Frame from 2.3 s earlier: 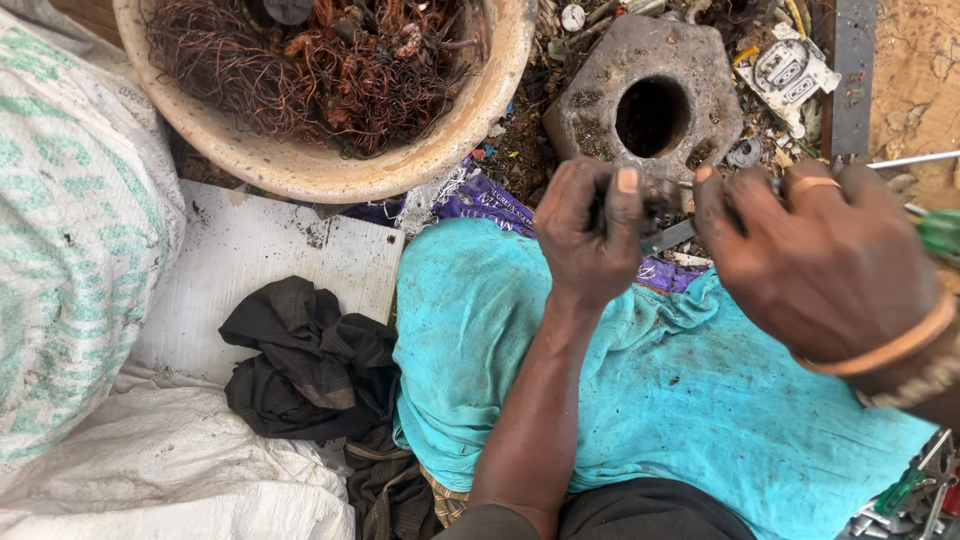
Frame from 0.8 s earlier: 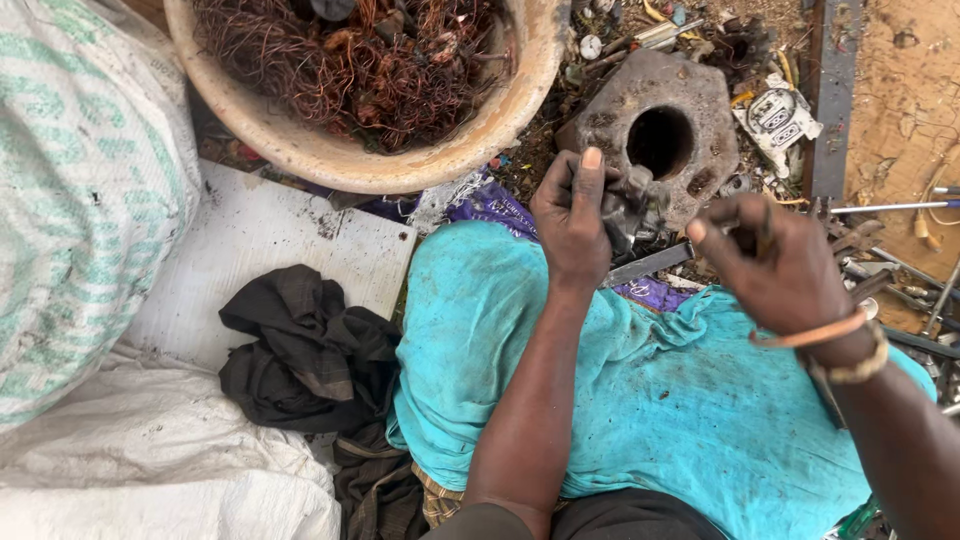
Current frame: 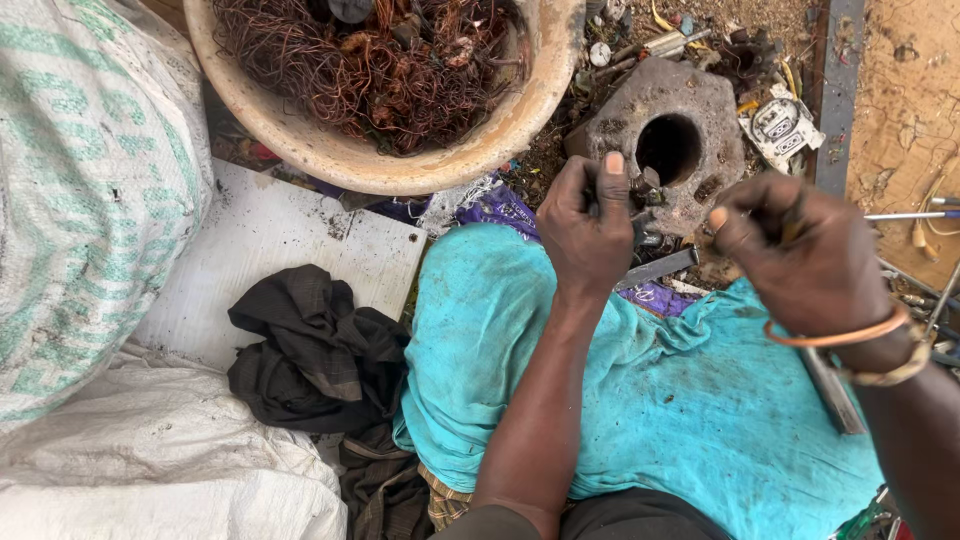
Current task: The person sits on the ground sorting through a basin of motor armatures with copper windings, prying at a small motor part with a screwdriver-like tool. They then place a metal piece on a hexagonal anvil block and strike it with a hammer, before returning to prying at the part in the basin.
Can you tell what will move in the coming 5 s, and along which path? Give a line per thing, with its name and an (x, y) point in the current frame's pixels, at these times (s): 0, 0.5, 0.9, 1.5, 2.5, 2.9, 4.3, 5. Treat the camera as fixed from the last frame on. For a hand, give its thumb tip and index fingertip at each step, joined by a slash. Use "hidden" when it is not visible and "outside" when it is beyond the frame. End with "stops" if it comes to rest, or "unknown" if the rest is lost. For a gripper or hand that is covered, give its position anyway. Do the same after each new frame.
small metal motor part: (642, 218) (584, 190) (585, 190) (616, 232) (649, 276) (646, 282) (639, 285) (646, 280)
green-handled screwdriver: (787, 237) (745, 231) (620, 28) (766, 252) (811, 293) (809, 301) (817, 328) (808, 328)
left hand: (614, 157)/(606, 196) (536, 157)/(558, 171) (529, 156)/(555, 163) (589, 164)/(616, 185) (653, 203)/(669, 242) (657, 206)/(668, 250) (642, 215)/(659, 259) (653, 219)/(663, 247)
right hand: (715, 223)/(725, 220) (720, 149)/(719, 161) (588, 48)/(599, 3) (728, 245)/(733, 204) (719, 287)/(712, 253) (719, 293)/(707, 267) (728, 329)/(694, 284) (716, 331)/(695, 270)

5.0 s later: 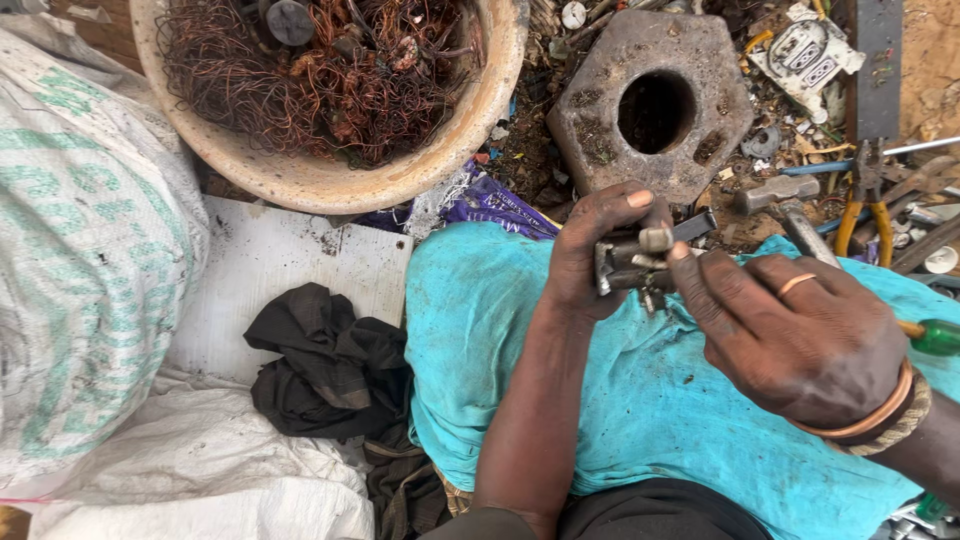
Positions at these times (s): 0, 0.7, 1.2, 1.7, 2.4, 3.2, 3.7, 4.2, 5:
small metal motor part: (636, 262) (630, 262) (606, 297) (612, 281) (642, 231) (657, 167) (659, 182) (660, 197) (660, 197)
green-handled screwdriver: (818, 305) (772, 305) (779, 351) (785, 330) (790, 265) (916, 204) (898, 208) (878, 212) (878, 212)
black rag: (329, 364) (329, 364) (329, 364) (329, 364) (329, 364) (329, 364) (329, 364) (313, 343) (536, 324)
left hand: (636, 196)/(653, 224) (605, 200)/(638, 233) (587, 212)/(619, 266) (597, 195)/(629, 253) (598, 167)/(635, 186) (652, 157)/(643, 145) (669, 121)/(626, 106) (356, 320)/(296, 291) (648, 432)/(608, 362)
right hand: (717, 312)/(680, 251) (699, 248)/(712, 220) (652, 321)/(650, 286) (666, 299)/(651, 263) (715, 206)/(722, 181) (844, 168)/(837, 151) (825, 184)/(851, 142) outside/(857, 248) (590, 357)/(539, 322)

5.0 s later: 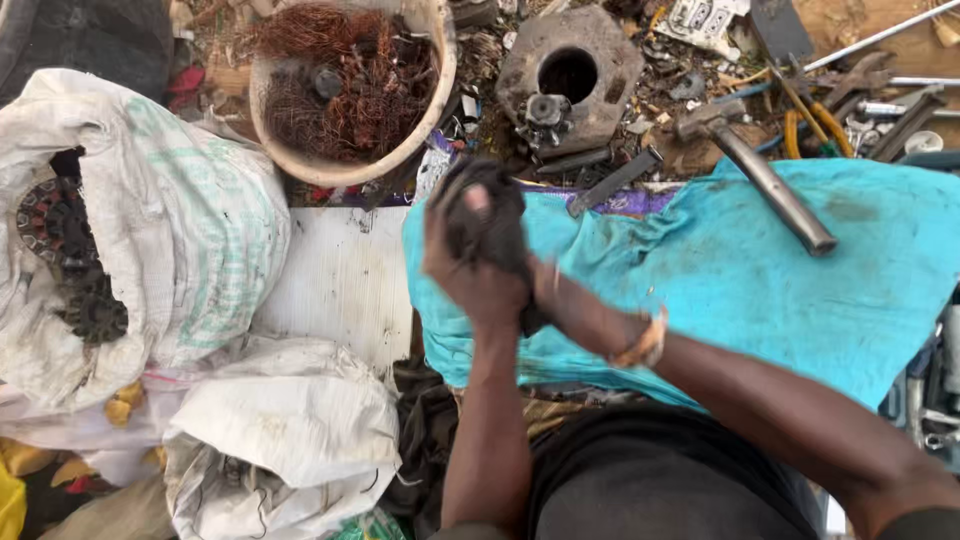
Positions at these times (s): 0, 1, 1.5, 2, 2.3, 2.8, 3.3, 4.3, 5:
small metal motor part: (545, 117) (552, 121) (571, 129) (574, 131) (572, 130) (569, 125) (574, 128) (567, 124) (566, 113)
hammer with steel handle: (759, 172) (759, 196) (724, 169) (678, 151) (689, 161) (695, 219) (693, 219) (673, 203) (673, 203)
black rag: (487, 233) (366, 297) stops
left hand: (483, 205)/(463, 177) (567, 138)/(534, 93) (590, 159)/(561, 91) (574, 160)/(564, 92) (589, 156)/(564, 96) (584, 154)/(561, 91) (596, 175)/(568, 86) (597, 164)/(562, 91) (505, 105)/(508, 68)
right hand: (533, 252)/(505, 247) (705, 174)/(723, 159) (707, 172)/(729, 143) (657, 184)/(695, 123) (669, 174)/(701, 123) (685, 189)/(686, 185) (676, 186)/(682, 184) (796, 241)/(821, 211) (779, 156)/(735, 165)

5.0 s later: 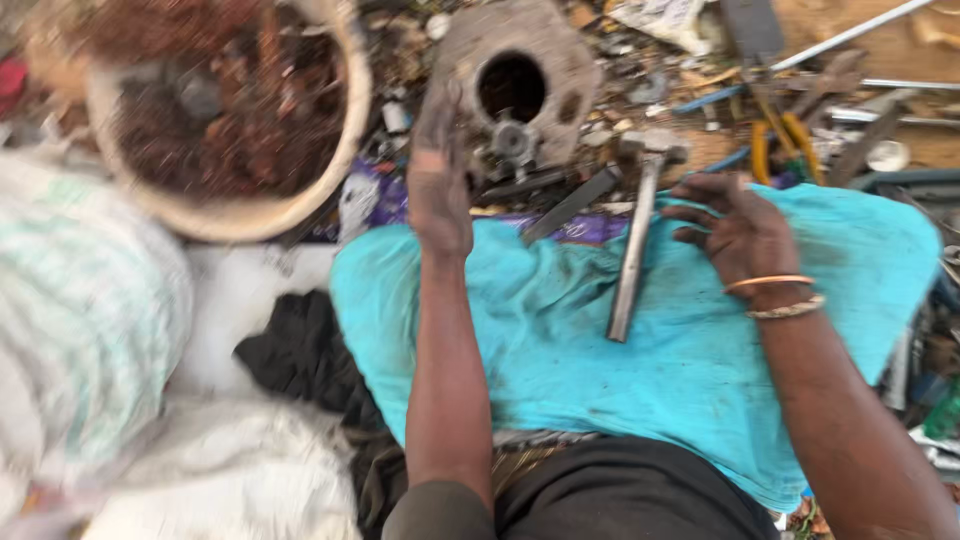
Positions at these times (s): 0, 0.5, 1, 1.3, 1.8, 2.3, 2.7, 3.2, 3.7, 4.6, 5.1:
small metal motor part: (510, 147) (510, 147) (510, 147) (510, 147) (524, 144) (532, 156) hidden hidden hidden hidden (531, 148)
flat steel chisel: (571, 206) (571, 206) (571, 206) (565, 211) (596, 212) (563, 134) (565, 128) (563, 117) (577, 110) (563, 112) (555, 125)
left hand: (437, 150)/(437, 88) (311, 339)/(278, 320) (284, 319)/(263, 318) (488, 171)/(455, 124) (531, 165)/(522, 108) (531, 166)/(552, 123) (560, 165)/(556, 118) (577, 139)/(572, 112) (570, 138)/(558, 109) (568, 143)/(570, 90) (536, 163)/(546, 110)
right hand: (748, 185)/(699, 185) (686, 197)/(673, 182) (602, 180)/(599, 172) (594, 185)/(596, 176) (610, 223)/(602, 193) (612, 154)/(572, 122) (599, 140)/(567, 111) (583, 119)/(561, 87) (618, 184)/(647, 151) (577, 116)/(565, 65) (585, 119)/(569, 86)

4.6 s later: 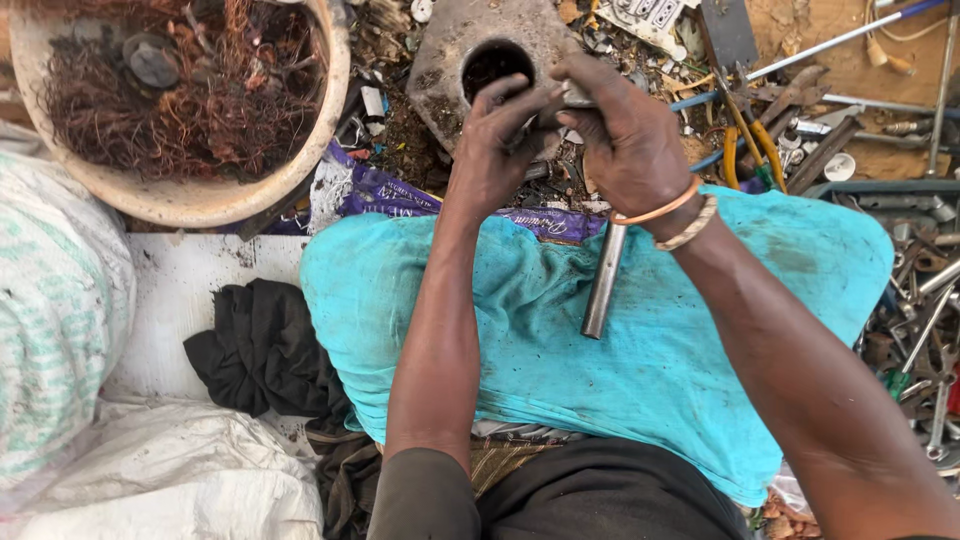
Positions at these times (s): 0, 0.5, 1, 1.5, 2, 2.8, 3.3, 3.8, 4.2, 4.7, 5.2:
hammer with steel handle: (614, 243) (614, 243) (614, 243) (620, 225) (615, 228) (607, 220) (607, 221) (605, 224) (626, 232) (736, 121) (767, 116)
flat steel chisel: (555, 105) (554, 115) (565, 111) (571, 114) (545, 97) (539, 83) (545, 82) (538, 82) (538, 91) stops
left hand: (552, 139)/(557, 84) (517, 159)/(530, 104) (569, 141)/(564, 102) (564, 141)/(563, 109) (560, 114)/(548, 85) (553, 105)/(543, 85) (556, 109)/(546, 86) (554, 110)/(543, 85) (552, 112)/(534, 93) stops
right hand: (568, 111)/(561, 56) (576, 114)/(564, 77) (575, 123)/(564, 75) (610, 189)/(659, 153) (596, 201)/(631, 167) (593, 208)/(627, 174) (593, 209)/(626, 175) (589, 215)/(630, 176) (605, 210)/(613, 185) (678, 178)/(747, 52) (702, 177)/(817, 37)

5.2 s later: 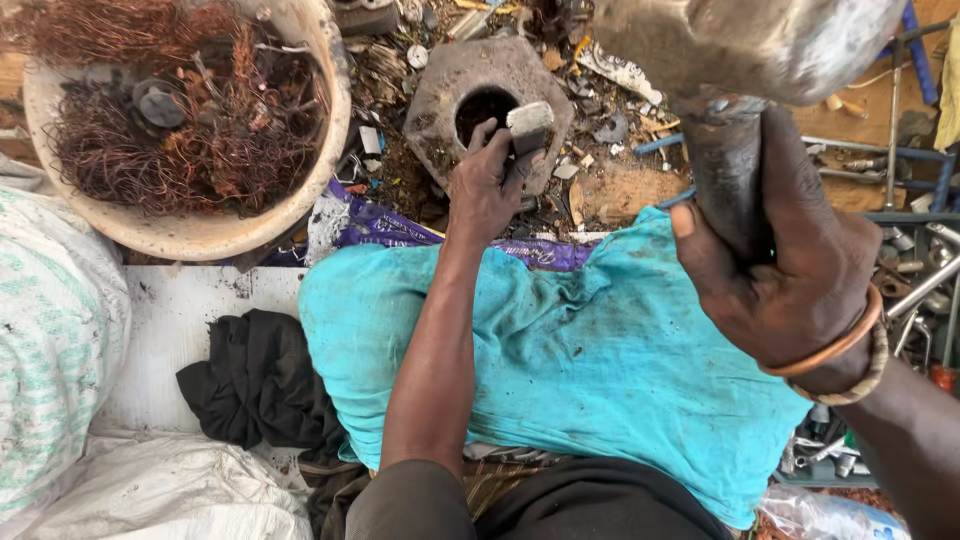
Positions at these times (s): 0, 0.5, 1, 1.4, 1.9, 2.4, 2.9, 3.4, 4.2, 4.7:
hammer with steel handle: (732, 165) (825, 244) (833, 80) (674, 143) (833, 130) (771, 157) (728, 151) (717, 152) (700, 165) (693, 169)
right hand: (679, 216)/(768, 104) (731, 163)/(743, 105) (745, 146)/(808, 52) (651, 183)/(669, 78) (753, 187)/(816, 22) (716, 215)/(767, 81) (684, 214)/(737, 84) (677, 214)/(723, 91) (667, 225)/(703, 105) (660, 227)/(690, 109)

